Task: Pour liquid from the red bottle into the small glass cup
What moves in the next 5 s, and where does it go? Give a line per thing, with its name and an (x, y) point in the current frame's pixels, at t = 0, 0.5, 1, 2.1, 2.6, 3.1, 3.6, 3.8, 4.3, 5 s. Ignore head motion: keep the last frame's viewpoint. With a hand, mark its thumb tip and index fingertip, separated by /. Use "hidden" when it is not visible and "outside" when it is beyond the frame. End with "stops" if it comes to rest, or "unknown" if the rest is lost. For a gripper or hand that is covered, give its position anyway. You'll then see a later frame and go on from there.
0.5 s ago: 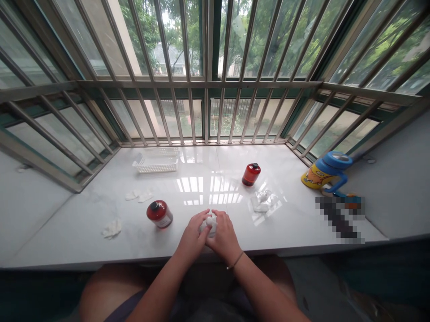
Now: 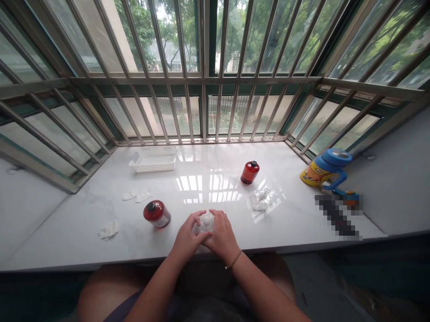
red bottle with black neck: (157, 215) (157, 215) (157, 215) (157, 215) (157, 215) (157, 215) (157, 215) (157, 215) (160, 214) (169, 217)
white pump top with tube: (208, 218) (208, 218) (208, 219) (206, 221) (206, 218) (219, 217) (239, 210) (238, 208) stops
small black bottle cap: (152, 207) (152, 207) (152, 207) (152, 207) (152, 207) (152, 207) (152, 207) (152, 207) (152, 208) (164, 209)
left hand: (210, 232)/(206, 217) (209, 232)/(204, 214) (210, 231)/(204, 218) (209, 231)/(201, 214) (211, 230)/(201, 212) (210, 232)/(203, 213) (200, 234)/(192, 220) (171, 227)/(159, 216) (157, 209)/(157, 201) (170, 213)/(161, 203)
right hand: (201, 234)/(209, 212) (201, 233)/(209, 212) (201, 233)/(209, 211) (208, 231)/(206, 214) (206, 222)/(206, 215) (219, 220)/(226, 207) (240, 212)/(240, 206) (240, 211)/(239, 205) (210, 234)/(209, 215) (201, 234)/(204, 212)

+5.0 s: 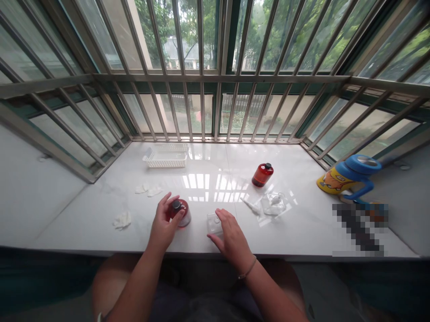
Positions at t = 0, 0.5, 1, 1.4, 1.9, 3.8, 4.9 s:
small clear square glass container: (214, 224) (214, 224) (214, 224) (214, 224) (214, 224) hidden (216, 233)
red bottle with black neck: (179, 213) (180, 213) (179, 213) (179, 213) (180, 212) (248, 251) (243, 236)
small black bottle cap: (176, 205) (176, 204) (155, 200) (151, 214) (156, 215) stops
left hand: (182, 210)/(173, 198) (180, 208)/(177, 198) (158, 203)/(155, 196) (150, 217)/(154, 203) (188, 218)/(177, 202) (230, 264)/(240, 249) (221, 245)/(212, 219)
right hand: (211, 233)/(215, 211) (212, 233)/(215, 211) (212, 233)/(215, 213) (212, 233)/(215, 212) (211, 234)/(220, 209) (231, 263)/(245, 232) (239, 242)/(248, 221)

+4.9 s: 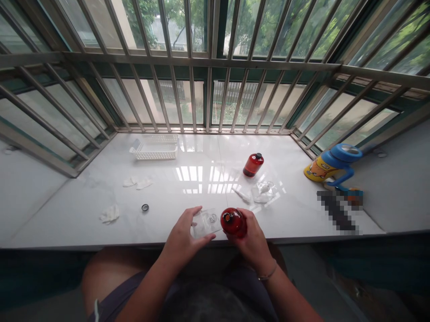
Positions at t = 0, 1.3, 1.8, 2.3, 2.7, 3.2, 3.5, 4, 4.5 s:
red bottle with black neck: (233, 224) (233, 217) (233, 215) (232, 215) (232, 216) (232, 215) (232, 216) (235, 212) (237, 210)
left hand: (211, 234)/(202, 209) (214, 237)/(206, 215) (214, 237)/(205, 214) (214, 238)/(206, 215) (214, 238)/(205, 216) (214, 239)/(206, 217) (214, 240)/(205, 217) (214, 237)/(206, 215) (217, 234)/(208, 211)
right hand: (229, 230)/(238, 210) (240, 218)/(233, 203) (241, 215)/(231, 201) (241, 215)/(230, 202) (240, 214)/(229, 202) (241, 214)/(229, 202) (241, 214)/(231, 203) (243, 211)/(233, 200) (244, 210)/(235, 197)

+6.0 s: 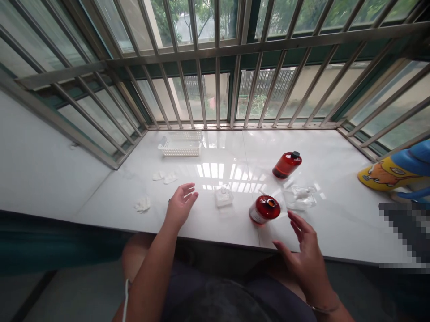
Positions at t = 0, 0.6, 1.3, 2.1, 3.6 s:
left hand: (197, 192)/(194, 186) (136, 198)/(145, 195) (136, 199)/(144, 196) (136, 199)/(144, 196) (216, 185)/(214, 179)
right hand: (275, 238)/(294, 215) (305, 220)/(302, 218) (297, 219)/(294, 219) (296, 220)/(293, 219) (291, 219)/(289, 218)

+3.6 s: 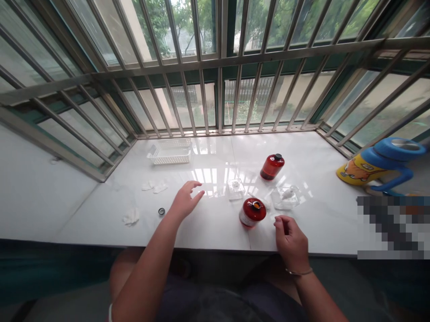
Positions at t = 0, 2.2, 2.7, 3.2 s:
left hand: (205, 191)/(203, 186) (172, 191)/(178, 189) (195, 211)/(205, 212) (198, 214)/(208, 214)
right hand: (277, 221)/(277, 220) outside outside outside

